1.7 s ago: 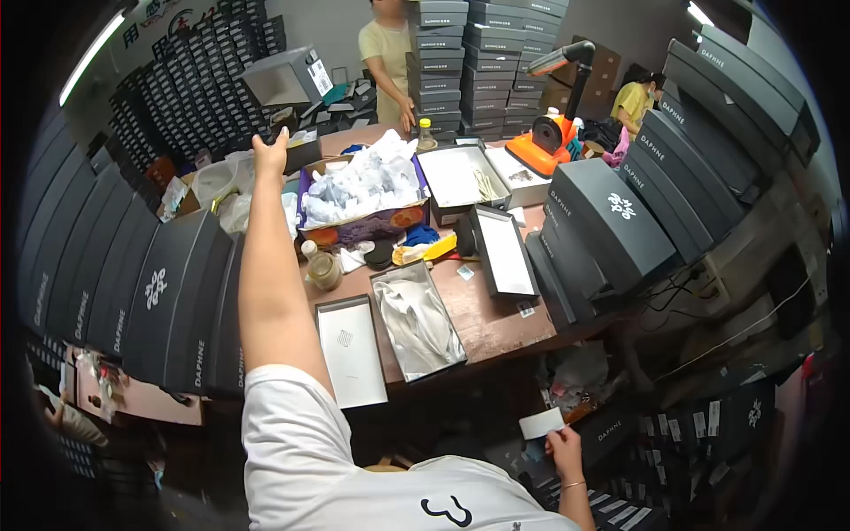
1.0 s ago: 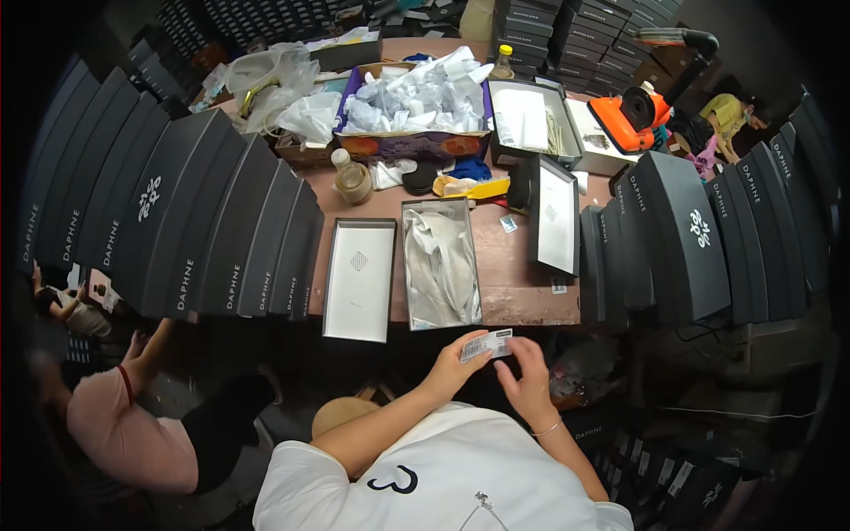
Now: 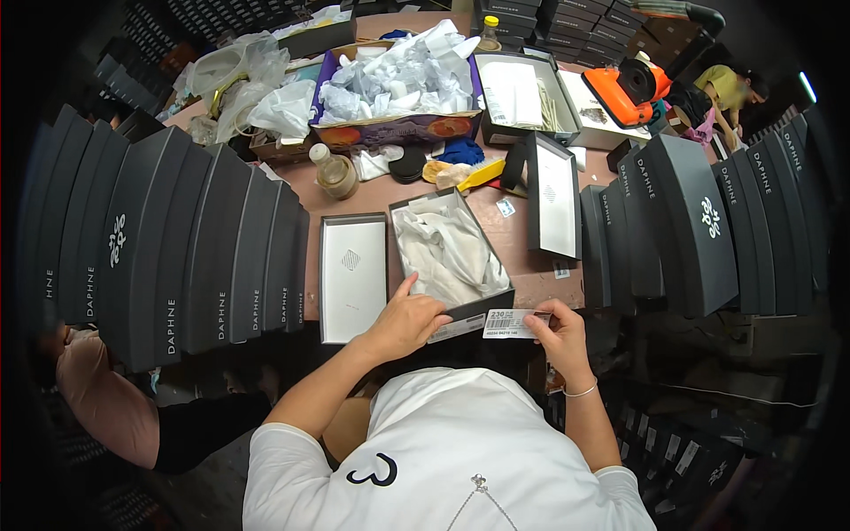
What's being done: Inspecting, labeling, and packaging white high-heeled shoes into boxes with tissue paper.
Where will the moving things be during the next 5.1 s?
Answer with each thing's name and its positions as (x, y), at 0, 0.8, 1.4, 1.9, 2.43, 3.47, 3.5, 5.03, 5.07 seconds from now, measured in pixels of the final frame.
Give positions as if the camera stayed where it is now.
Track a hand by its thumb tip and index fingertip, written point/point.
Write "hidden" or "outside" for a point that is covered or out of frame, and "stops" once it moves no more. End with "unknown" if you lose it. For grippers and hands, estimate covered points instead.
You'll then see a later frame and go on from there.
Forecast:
white barcode label: (511, 324) (486, 255) (446, 278) (437, 273) (437, 274) (449, 261) (449, 262) hidden hidden
dark gray shoebox with tissue-wrapped shoes: (449, 260) (447, 233) (443, 232) (444, 229) (441, 229) (442, 221) (441, 221) (413, 281) (413, 281)
dark gray shoebox lid with white logo: (554, 196) (554, 196) (554, 196) (554, 196) (554, 196) (554, 196) (554, 196) (459, 275) (451, 277)
left hand: (446, 322)/(438, 317) (403, 271)/(423, 240) (408, 295)/(426, 237) (413, 289)/(428, 238) (418, 288)/(429, 239) (424, 281)/(433, 230) (425, 280)/(433, 229) (397, 288)/(391, 281) (400, 286)/(392, 280)
right hand: (525, 321)/(533, 320) (497, 239)/(504, 246) (459, 267)/(476, 263) (451, 265)/(467, 263) (450, 268)/(467, 263) (463, 263)/(491, 230) (470, 260)/(501, 224) (526, 288)/(511, 281) (509, 293)/(499, 285)

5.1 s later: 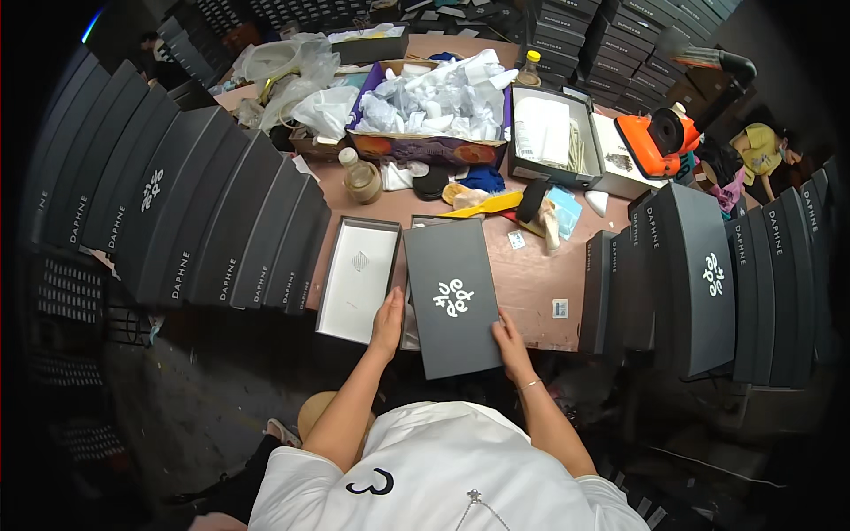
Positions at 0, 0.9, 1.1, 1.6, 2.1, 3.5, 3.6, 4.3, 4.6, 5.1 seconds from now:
white barcode label: hidden hidden (644, 338) (714, 380) hidden hidden hidden hidden hidden hidden
dark gray shoebox with tissue-wrapped shoes: (413, 295) (581, 252) (689, 291) (774, 313) hidden hidden hidden hidden hidden hidden
dark gray shoebox lid with white logo: (453, 297) (572, 226) (695, 208) (799, 254) hidden hidden hidden hidden hidden hidden
dark gray shoebox labeled 240: hidden hidden hidden hidden hidden hidden hidden (828, 218) (825, 197) hidden
left hand: (402, 295)/(397, 289) (491, 238)/(522, 234) (674, 214)/(691, 230) (801, 301)/(796, 295) unknown
right hand: (505, 322)/(498, 313) (589, 403)/(637, 336) (695, 410)/(726, 382) (735, 436)/(746, 488) unknown

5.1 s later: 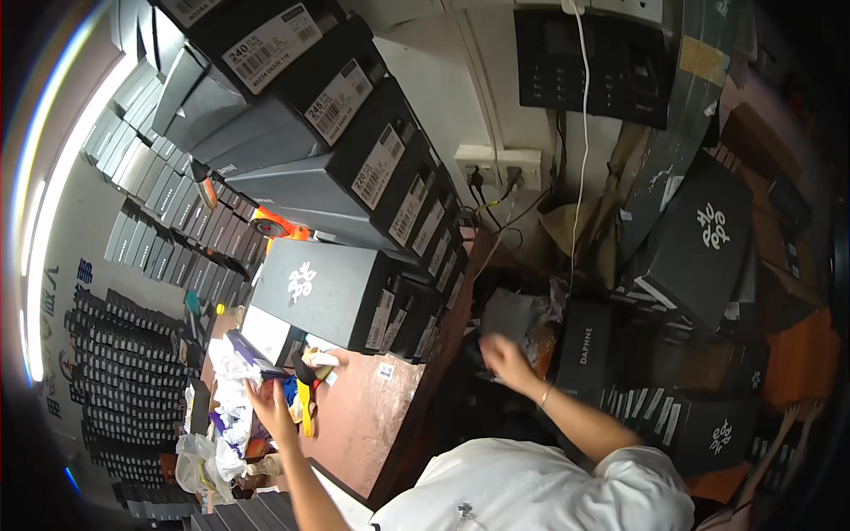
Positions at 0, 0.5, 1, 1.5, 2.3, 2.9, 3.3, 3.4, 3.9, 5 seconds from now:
spare dark gray shoebox lid: (343, 500) (343, 500) (341, 491) (338, 498) (341, 496) (400, 439) (420, 428) (423, 428) (448, 414) (415, 456)
left hand: (276, 390)/(248, 381) (333, 516)/(326, 522) (363, 524)/(363, 522) (380, 513)/(375, 514) (366, 501)/(371, 507) (437, 469)/(425, 467) (451, 477)/(446, 472) (452, 480)/(448, 473) (409, 452)/(392, 434) (412, 454)/(429, 462)
right hand: (486, 354)/(479, 348) (464, 402)/(463, 394) (446, 460)/(443, 451) (439, 471)/(438, 462) (480, 460)/(479, 452) (457, 432)/(449, 430) (442, 443)/(456, 429) (447, 444)/(460, 432) (481, 437)/(482, 417) (448, 465)/(434, 449)

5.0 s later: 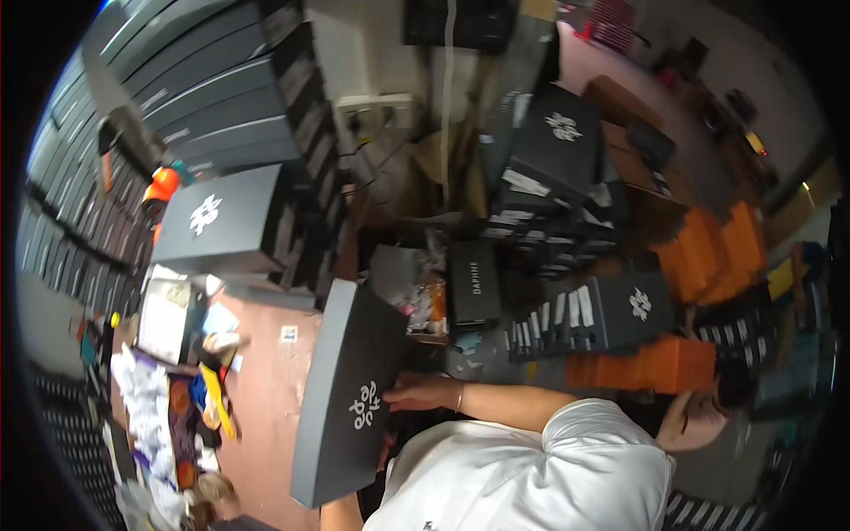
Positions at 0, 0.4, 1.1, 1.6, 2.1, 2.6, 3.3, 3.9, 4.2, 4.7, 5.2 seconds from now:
spare dark gray shoebox lid: (349, 394) (660, 197) (687, 194) (584, 115) hidden hidden hidden hidden hidden hidden hidden
dark gray shoebox base with black loop: outside outside outside outside outside outside (300, 524) (268, 451) stops
dark gray shoebox lid with white logo: hidden hidden hidden hidden hidden hidden outside (239, 456) (277, 506) (257, 515) (257, 515)
white high-heeled shoe: hidden hidden hidden hidden hidden hidden hidden hidden (202, 499) (202, 499) (230, 479)
crumpled shoe stuffing: hidden hidden hidden hidden hidden hidden hidden hidden (236, 470) (236, 470) (233, 444)
left hand: (345, 406)/(365, 411) (442, 337)/(438, 324) (547, 147)/(519, 156) (494, 218)/(477, 211) (406, 424)/(401, 428) (366, 518)/(365, 524) outside/(299, 521) (281, 481)/(288, 475) (287, 509)/(267, 516) (318, 469)/(303, 460) (309, 465)/(300, 459)
right hand: (389, 389)/(367, 382) (703, 219)/(697, 194) (683, 180)/(682, 170) (573, 74)/(570, 78) (487, 153)/(460, 146) unknown

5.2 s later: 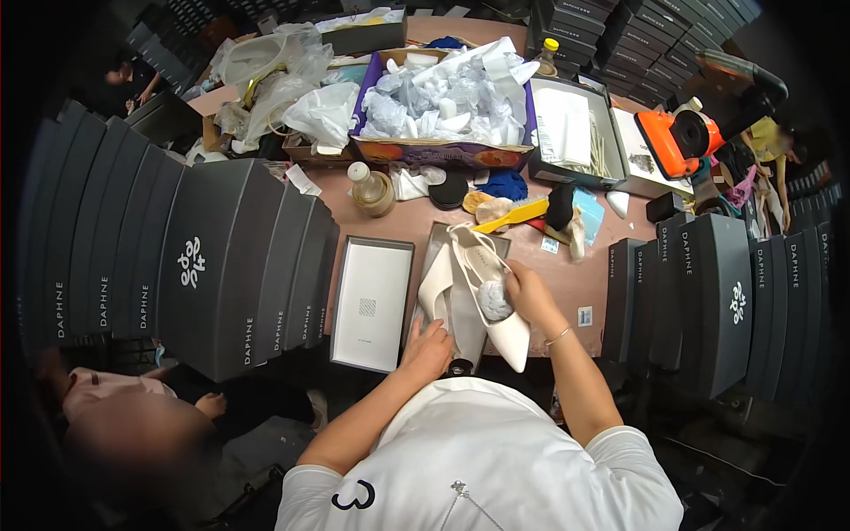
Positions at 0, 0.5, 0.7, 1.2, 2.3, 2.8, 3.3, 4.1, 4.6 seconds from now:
white high-heeled shoe: (493, 301) (433, 343) (423, 332) (411, 323) (380, 295) (364, 268) stops
white high-heeled shoe: (437, 292) (421, 264) (421, 264) (421, 264) (428, 292) (395, 280) (422, 303) (370, 297) (373, 298)
white tissue paper sheet: (465, 319) (465, 319) (465, 319) (465, 319) (465, 319) (465, 319) (465, 319) (442, 288) (493, 274)
crumpled shoe stuffing: (493, 300) (461, 304) (448, 305) (416, 308) (384, 265) (377, 261) (370, 258) stops
white toe insert: hidden hidden hidden hidden hidden hidden (428, 286) (495, 175) (495, 175)
left hand: (448, 350)/(451, 336) (422, 286)/(457, 306) (403, 292)/(438, 302) (401, 296)/(420, 301) (370, 293)/(365, 281) (377, 283)/(410, 283) (399, 284)/(435, 297) (339, 284)/(379, 288) (340, 280)/(383, 284)
right hand: (505, 275)/(501, 264) (436, 345)/(430, 328) (432, 353)/(426, 330) (430, 323)/(436, 302) (418, 306)/(429, 268) (409, 329)/(409, 319) (425, 314)/(427, 300) (431, 327)/(432, 288) (517, 273)/(513, 260)

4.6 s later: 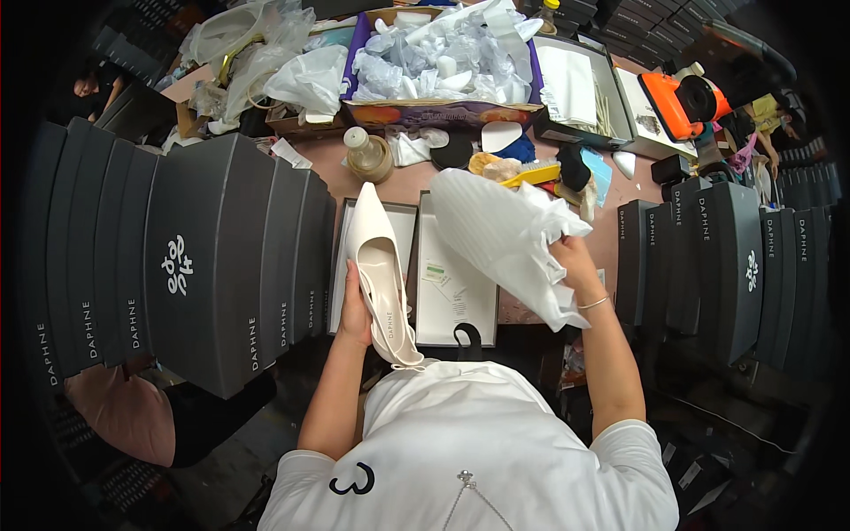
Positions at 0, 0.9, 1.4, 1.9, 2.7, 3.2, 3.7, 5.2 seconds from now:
white high-heeled shoe: (367, 244) (367, 244) (367, 244) (393, 279) (418, 262) (365, 237) hidden (392, 249)
white high-heeled shoe: (380, 276) (425, 275) (453, 265) (446, 263) stops
white tissue paper sheet: (511, 242) (469, 249) (467, 195) stops
crumpled shoe stuffing: (373, 232) (373, 232) (373, 232) (393, 255) (399, 243) hidden hidden hidden
left hand: (344, 260)/(391, 260) (396, 256)/(442, 264) (409, 276)/(388, 265) (390, 301)/(375, 284) (421, 294)/(403, 279) (395, 258)/(366, 234) (486, 73)/(482, 59) (455, 76)/(452, 58)
right hand: (534, 240)/(528, 225) (457, 295)/(456, 289) (483, 263)/(478, 255) (420, 272)/(418, 262) (424, 245)/(419, 232) (466, 80)/(476, 55) (410, 105)/(409, 75) (513, 60)/(510, 55)

